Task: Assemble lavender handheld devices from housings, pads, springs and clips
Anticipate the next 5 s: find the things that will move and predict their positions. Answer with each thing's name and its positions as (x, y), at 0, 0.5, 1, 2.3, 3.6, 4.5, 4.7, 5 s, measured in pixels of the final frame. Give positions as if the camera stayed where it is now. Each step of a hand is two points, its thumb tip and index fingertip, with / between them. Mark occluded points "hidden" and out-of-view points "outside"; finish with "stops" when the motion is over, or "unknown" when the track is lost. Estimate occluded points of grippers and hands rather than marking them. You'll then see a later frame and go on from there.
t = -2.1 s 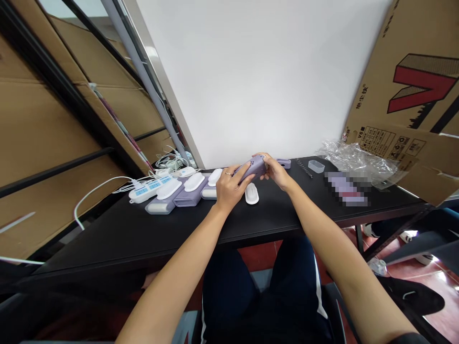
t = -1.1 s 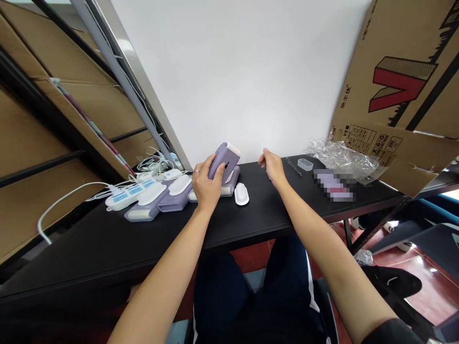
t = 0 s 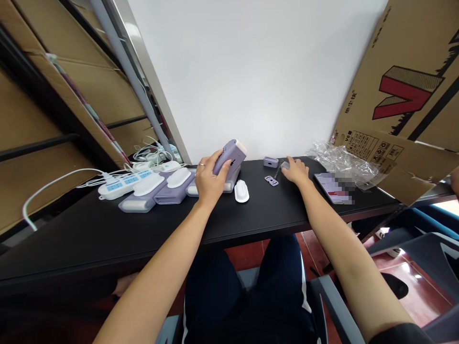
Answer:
lavender device housing with white roller: (230, 160) (232, 161) (231, 160) (229, 161) (240, 168) (235, 162) (222, 157) (217, 156)
metal wire spring: (278, 172) (268, 176) (245, 174) stops
lavender end cap: (270, 162) (270, 162) (270, 162) (265, 165) (261, 173) stops
left hand: (229, 162)/(223, 151) (231, 162)/(224, 152) (230, 162)/(222, 151) (225, 159)/(218, 151) (236, 163)/(235, 157) (242, 173)/(224, 148) (234, 166)/(211, 146) (230, 163)/(207, 146)
right hand: (284, 169)/(286, 159) (273, 174)/(274, 173) (282, 168)/(280, 165) (267, 164)/(266, 161) (255, 158)/(252, 163) (272, 150)/(268, 160) (266, 167)/(266, 165) (266, 173)/(264, 166)

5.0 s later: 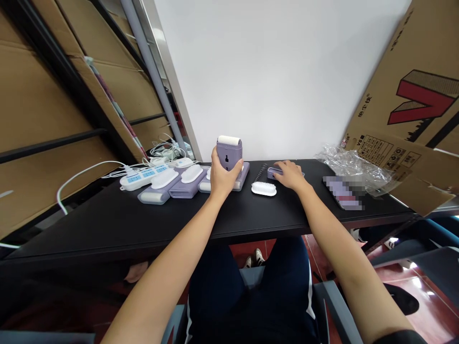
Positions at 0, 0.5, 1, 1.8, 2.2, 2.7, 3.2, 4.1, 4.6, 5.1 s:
lavender device housing with white roller: (229, 155) (228, 155) (229, 154) (223, 157) (228, 159) (238, 162) (252, 166) stops
white oval pad: (264, 189) (264, 194) (263, 189) (278, 188) (278, 188) (275, 168) (271, 166) (264, 161) (264, 164) (263, 167)
left hand: (241, 162)/(220, 145) (240, 162)/(220, 145) (241, 162)/(220, 145) (209, 149)/(232, 154) (221, 151)/(227, 153) (235, 158)/(232, 153) (255, 161)/(250, 158) (251, 156)/(252, 147) stops
right hand: (274, 173)/(273, 167) (260, 186)/(254, 181) (260, 196)/(256, 186) (292, 175)/(292, 168) (276, 178)/(279, 177) (267, 170)/(271, 169) unknown

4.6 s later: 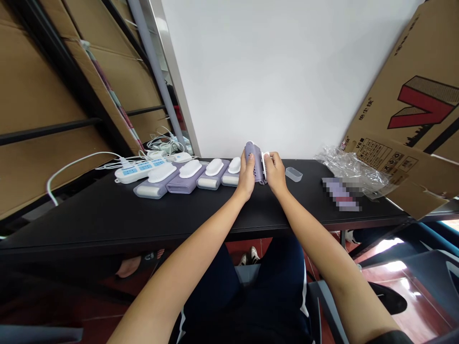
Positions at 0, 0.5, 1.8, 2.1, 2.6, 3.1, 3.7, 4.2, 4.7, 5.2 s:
lavender device housing with white roller: (254, 161) (254, 162) (252, 162) (253, 162) (242, 160) (246, 161) (260, 166) (244, 158) (237, 160) (238, 163)
white oval pad: (265, 162) (263, 165) (255, 162) (256, 162) (245, 155) (255, 162) (265, 156) (255, 164) (246, 158) (240, 154)
lavender end cap: (276, 172) (276, 172) (276, 172) (276, 172) (276, 172) (276, 172) (276, 172) (276, 172) (275, 172) (286, 153)
left hand: (251, 153)/(253, 144) (251, 154)/(253, 146) (247, 153)/(256, 156) (248, 153)/(258, 156) (236, 147)/(248, 152) (253, 156)/(248, 151) (268, 174)/(260, 153) (255, 160)/(246, 152) (242, 152)/(237, 151) (229, 148)/(238, 149)
right hand: (266, 155)/(264, 160) (264, 156)/(264, 155) (250, 178)/(260, 142) (251, 177)/(262, 142) (285, 154)/(284, 152) (288, 175)/(289, 167) (280, 157)/(267, 151) (294, 168)/(296, 169) (275, 176)/(280, 170) (282, 158)/(289, 153)

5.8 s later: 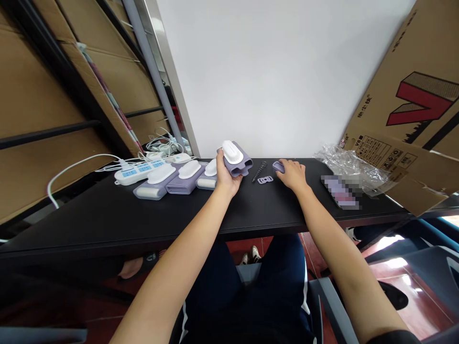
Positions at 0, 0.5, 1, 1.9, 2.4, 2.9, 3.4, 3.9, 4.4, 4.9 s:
lavender device housing with white roller: (236, 160) (242, 158) (242, 158) (243, 159) (244, 159) (250, 165) (256, 172) (266, 191) (270, 194) (270, 194)
white oval pad: (232, 152) (237, 151) (237, 150) (237, 151) (238, 153) (246, 157) (255, 165) (269, 186) stops
metal wire spring: (259, 171) (259, 171) (259, 171) (259, 171) (259, 171) (259, 171) (259, 171) (259, 171) (265, 166) (258, 152)
flat lavender slotted clip: (265, 180) (265, 180) (261, 181) (263, 182) (259, 182) (262, 179) (268, 171) (274, 162) (282, 156) (268, 160)
left hand: (220, 149)/(233, 150) (226, 149)/(236, 149) (228, 149)/(235, 148) (228, 149)/(236, 148) (230, 149)/(240, 149) (238, 151)/(246, 154) (252, 156)/(258, 162) (268, 174)/(267, 171) (263, 178)/(265, 173) (255, 166)/(257, 164)
right hand: (278, 172)/(280, 162) (267, 179)/(267, 172) (262, 183)/(266, 182) (278, 173)/(281, 166) (259, 185)/(262, 183) (264, 181)/(263, 180) (268, 180)/(266, 180) (277, 163)/(276, 162) (282, 158)/(283, 158) (274, 159)/(275, 163)

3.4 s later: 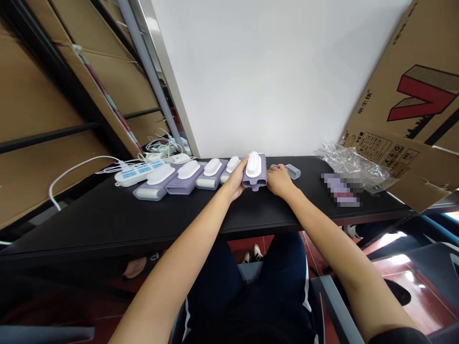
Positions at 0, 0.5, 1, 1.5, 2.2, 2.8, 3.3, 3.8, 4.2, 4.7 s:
lavender device housing with white roller: (255, 171) (265, 190) (269, 193) stops
white oval pad: (253, 164) (268, 184) stops
metal wire spring: (258, 168) (258, 168) (263, 165) (256, 151) (279, 150) (269, 155) (267, 162) stops
flat lavender slotted clip: (267, 169) (273, 161) (281, 154) (267, 159) (276, 169) (260, 156) (263, 154) stops
left hand: (251, 155)/(257, 161) (267, 172)/(267, 170) (263, 177)/(264, 172) (254, 165)/(256, 163) (273, 169)/(273, 167) (257, 157)/(259, 154) (260, 159)/(262, 150) stops
right hand: (268, 179)/(265, 179) (276, 162)/(275, 160) (281, 157)/(282, 156) (272, 158)/(274, 162) (273, 154)/(270, 156) (266, 163)/(269, 155) (264, 165)/(264, 163) stops

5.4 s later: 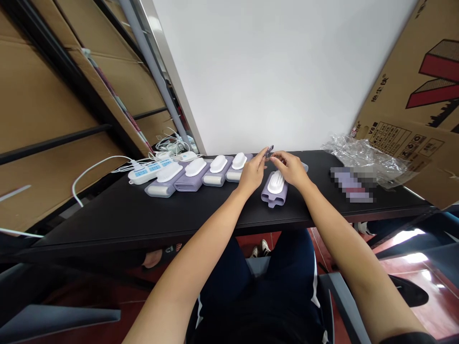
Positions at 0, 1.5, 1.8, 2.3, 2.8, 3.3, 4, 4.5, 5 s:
metal wire spring: (273, 157) (273, 157) (273, 156) (274, 160) (274, 162) (274, 163) (280, 174) stops

